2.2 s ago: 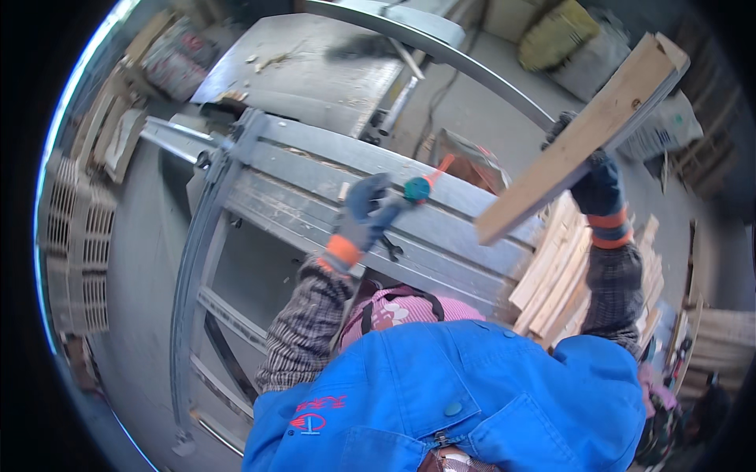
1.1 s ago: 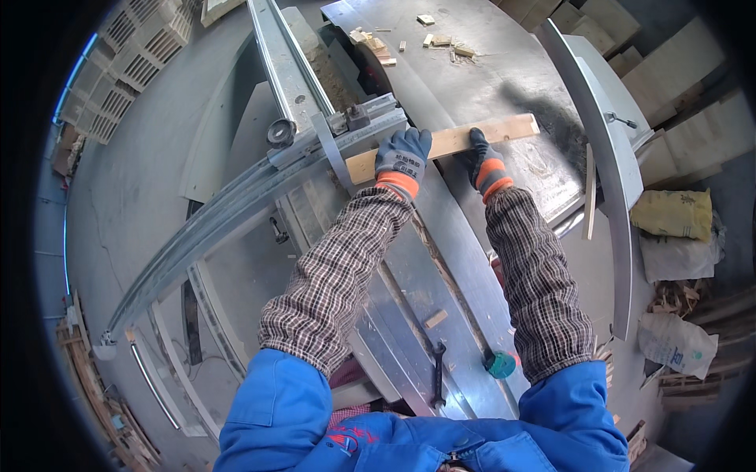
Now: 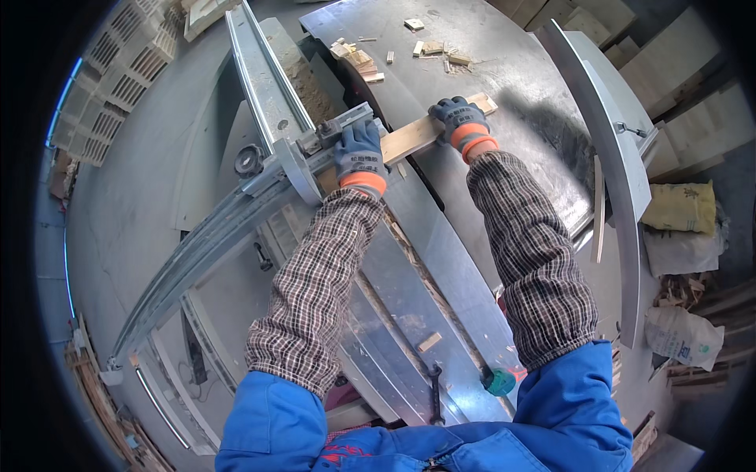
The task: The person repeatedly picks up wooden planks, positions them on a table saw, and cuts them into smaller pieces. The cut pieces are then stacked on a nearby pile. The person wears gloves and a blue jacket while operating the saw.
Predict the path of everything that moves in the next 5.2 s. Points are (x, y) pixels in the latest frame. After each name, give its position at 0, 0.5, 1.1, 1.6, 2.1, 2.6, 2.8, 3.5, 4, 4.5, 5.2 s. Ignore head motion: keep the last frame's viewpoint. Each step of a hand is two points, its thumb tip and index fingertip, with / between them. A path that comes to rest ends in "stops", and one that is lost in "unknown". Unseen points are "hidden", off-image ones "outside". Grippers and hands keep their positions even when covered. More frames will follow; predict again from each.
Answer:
wide tan wooden plank: (409, 138) (407, 138) (405, 135) (404, 135) (361, 159) (364, 161) (366, 172) (428, 262) stops
short tan wooden board: hidden hidden hidden hidden (480, 147) (502, 182) (501, 164) (380, 154) (379, 147) (376, 146) (361, 151)
left hand: (381, 166)/(369, 125) (383, 165)/(368, 122) (382, 160)/(367, 118) (381, 160)/(366, 118) (379, 158)/(373, 128) (404, 158)/(393, 129) (399, 148)/(395, 140) (378, 171)/(365, 141) (376, 165)/(355, 127) (377, 164)/(354, 126) (375, 159)/(352, 116)
right hand: (444, 140)/(432, 113) (446, 138)/(432, 110) (444, 131)/(429, 107) (443, 137)/(430, 109) (485, 165)/(468, 136) (508, 201)/(494, 171) (503, 182)/(496, 151) (415, 156)/(429, 137) (429, 149)/(428, 120) (427, 145)/(409, 113) (431, 158)/(432, 128)

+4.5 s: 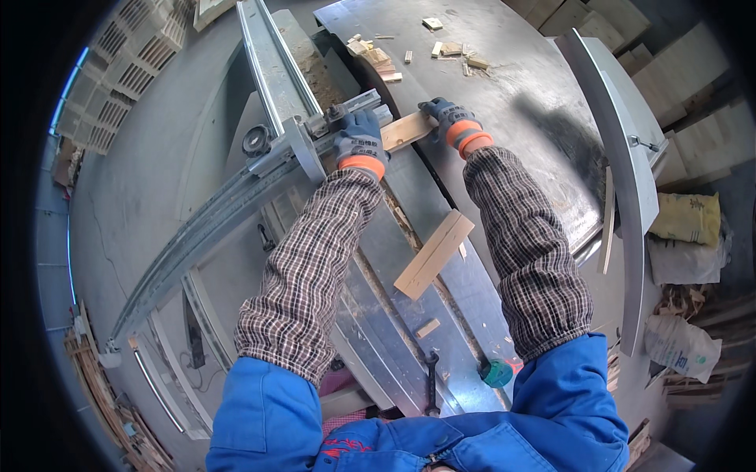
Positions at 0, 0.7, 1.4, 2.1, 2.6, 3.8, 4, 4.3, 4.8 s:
wide tan wooden plank: (433, 254) (433, 254) (433, 254) (433, 254) (433, 254) outside outside outside outside
short tan wooden board: (385, 137) (370, 141) (363, 137) (371, 142) (400, 211) outside outside outside outside
small tan wood offcut: hidden (435, 136) (577, 362) (602, 364) (602, 364) hidden hidden hidden hidden
left hand: (385, 154)/(364, 116) (384, 150)/(362, 106) (363, 152)/(350, 106) (368, 158)/(354, 136) (405, 225)/(390, 203) outside (512, 447)/(531, 435) (496, 386)/(509, 377) (420, 349)/(427, 338)
right hand: (436, 138)/(419, 105) (440, 151)/(442, 122) (563, 369)/(575, 367) (566, 380)/(574, 373) (420, 263)/(442, 247) outside outside outside outside

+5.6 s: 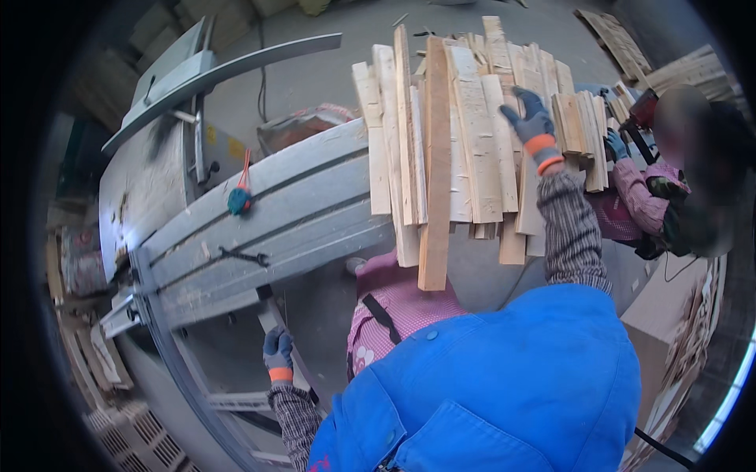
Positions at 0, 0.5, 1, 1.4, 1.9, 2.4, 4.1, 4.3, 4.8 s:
bundle of long wooden slats: (399, 142) (399, 142) (401, 126) (397, 130) (375, 163) (372, 170) (230, 247) stops
narrow pale wooden plank: hidden hidden hidden hidden hidden (349, 175) (173, 264) (178, 273) (170, 211)
left hand: (284, 336)/(281, 328) (367, 238)/(333, 225) (401, 193)/(385, 187) (395, 196)/(404, 196) (343, 219)/(361, 221) (356, 265)/(325, 243) (192, 313)/(181, 319) (188, 313)/(176, 323) (171, 272)/(156, 277)
right hand: (501, 107)/(514, 90) (408, 169)/(412, 135) (382, 174)/(392, 139) (378, 170)/(405, 138) (370, 175)/(381, 163) (358, 184)/(347, 185) (174, 234)/(158, 235) (180, 229)/(170, 234) (164, 172)/(157, 180)

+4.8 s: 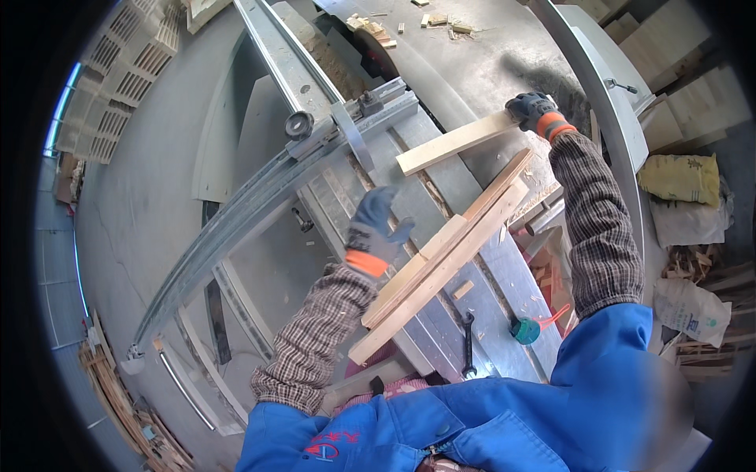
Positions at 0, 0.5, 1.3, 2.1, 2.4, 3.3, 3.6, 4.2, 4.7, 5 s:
narrow pale wooden plank: (467, 137) (426, 114) (436, 109) (398, 126) (401, 126) (412, 145) (445, 214) stops
short pale wooden block: hidden hidden hidden (467, 98) (494, 116) (501, 118) (413, 132) (405, 127) (401, 120) (397, 120)
left hand: (410, 219)/(393, 184) (407, 144)/(385, 107) (404, 135)/(392, 106) (398, 127)/(392, 103) (396, 129)/(394, 104) (447, 146)/(443, 131) (463, 198)/(453, 178) (395, 139)/(386, 107) (384, 123)/(378, 107) (380, 127)/(375, 106)
right hand: (523, 127)/(507, 109) (469, 107)/(452, 88) (476, 105)/(461, 80) (484, 104)/(475, 90) (505, 123)/(495, 104) (511, 129)/(503, 106) (432, 138)/(421, 114) (444, 123)/(446, 112) (450, 131)/(449, 126) (442, 147)/(442, 142)

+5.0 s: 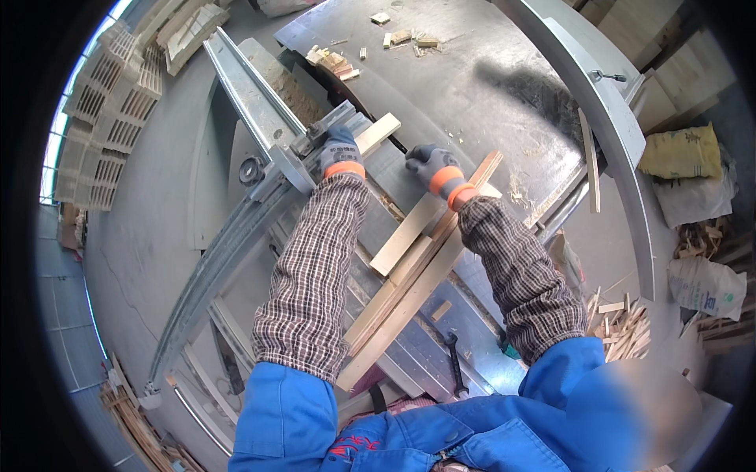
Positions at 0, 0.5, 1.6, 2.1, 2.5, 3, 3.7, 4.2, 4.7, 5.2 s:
narrow pale wooden plank: (406, 234) (406, 234) (406, 234) (406, 234) (406, 234) (406, 234) (405, 199) (451, 309) (506, 419) outside
short pale wooden block: (363, 143) (367, 136) (353, 143) (354, 146) (374, 144) (471, 284) (526, 401) (539, 450) outside outside
metal sliding saw table with fence: (425, 289) (426, 285) (424, 285) (423, 285) (446, 290) stops
left hand: (346, 153)/(339, 132) (344, 161)/(335, 133) (354, 156)/(335, 125) (349, 161)/(336, 121) (373, 158)/(360, 139) (456, 287)/(469, 263) (390, 214)/(376, 198) (414, 324)/(417, 299) (477, 420)/(480, 409) outside
right hand: (408, 164)/(409, 158) (356, 170)/(357, 161) (366, 174)/(362, 163) (379, 196)/(372, 181) (412, 214)/(407, 197) (475, 314)/(472, 285) (517, 410)/(520, 398) (532, 459)/(537, 446) outside outside

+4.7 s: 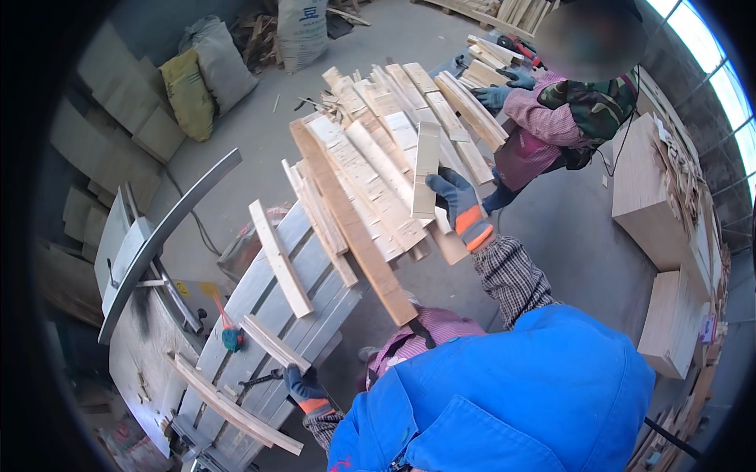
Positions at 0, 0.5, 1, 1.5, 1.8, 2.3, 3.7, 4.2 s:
narrow pale wooden plank: (276, 345) (418, 150) (462, 126) (468, 129) (462, 118) hidden hidden hidden
short pale wooden block: (425, 171) (473, 150) (484, 141) (480, 142) (480, 130) hidden hidden hidden
left hand: (287, 367)/(288, 359) (409, 183)/(413, 184) (463, 137)/(465, 145) (466, 139)/(463, 150) (471, 131)/(456, 132) (322, 232)/(312, 224) (265, 363)/(267, 369) (265, 364)/(269, 370)
right hand: (428, 178)/(425, 170) (476, 154)/(472, 149) (489, 142)/(483, 139) (484, 140)/(474, 141) (487, 135)/(472, 137) (509, 129)/(499, 131) (276, 248)/(281, 242) (272, 260)/(272, 252)

